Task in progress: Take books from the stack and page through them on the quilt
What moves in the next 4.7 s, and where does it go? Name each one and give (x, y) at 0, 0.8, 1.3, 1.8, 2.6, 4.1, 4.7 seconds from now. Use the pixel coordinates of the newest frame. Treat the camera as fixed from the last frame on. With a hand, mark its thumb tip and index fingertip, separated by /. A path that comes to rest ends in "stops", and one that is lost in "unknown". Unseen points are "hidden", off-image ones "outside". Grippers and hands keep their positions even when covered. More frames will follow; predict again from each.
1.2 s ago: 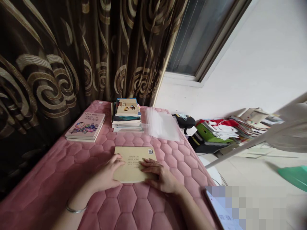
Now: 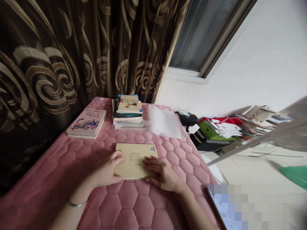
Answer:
left hand: (120, 177)/(127, 162) (125, 170)/(127, 166) (120, 153)/(120, 155) (121, 149)/(121, 148) (124, 129)/(121, 130) (123, 145)/(120, 133) (123, 143)/(119, 133)
right hand: (147, 181)/(142, 168) (149, 171)/(143, 169) (156, 155)/(156, 148) (127, 160)/(120, 149) (128, 162)/(122, 153) (129, 161)/(122, 151) (148, 145)/(150, 138)

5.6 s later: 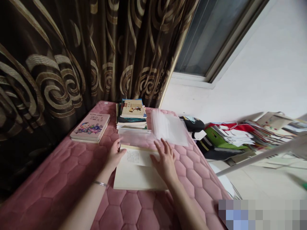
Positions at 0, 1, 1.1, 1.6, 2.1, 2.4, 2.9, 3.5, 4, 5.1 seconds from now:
right hand: (153, 154)/(153, 142) (136, 167)/(131, 156) (135, 167)/(131, 156) (135, 165)/(131, 154) (153, 150)/(160, 142) (153, 150)/(160, 141) (155, 149)/(160, 141) (156, 150)/(158, 144) (156, 150)/(158, 144) (157, 150)/(157, 151)

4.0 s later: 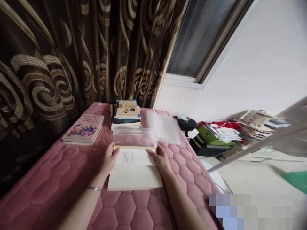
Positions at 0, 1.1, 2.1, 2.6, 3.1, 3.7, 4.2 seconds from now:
left hand: (121, 148)/(119, 143) (121, 150)/(118, 143) (121, 149)/(118, 143) (115, 149)/(112, 152) (115, 149)/(114, 152) stops
right hand: (150, 150)/(152, 144) (151, 150)/(152, 151) (151, 151)/(151, 151) (151, 151)/(153, 153) stops

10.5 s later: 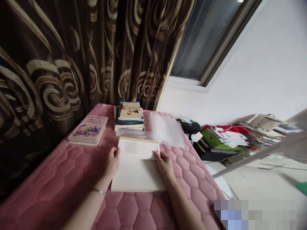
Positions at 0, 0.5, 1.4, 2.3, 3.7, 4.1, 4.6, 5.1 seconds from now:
left hand: (119, 149)/(117, 155) (119, 148)/(117, 155) (120, 148)/(118, 153) (120, 148)/(118, 153) (123, 148)/(121, 148) stops

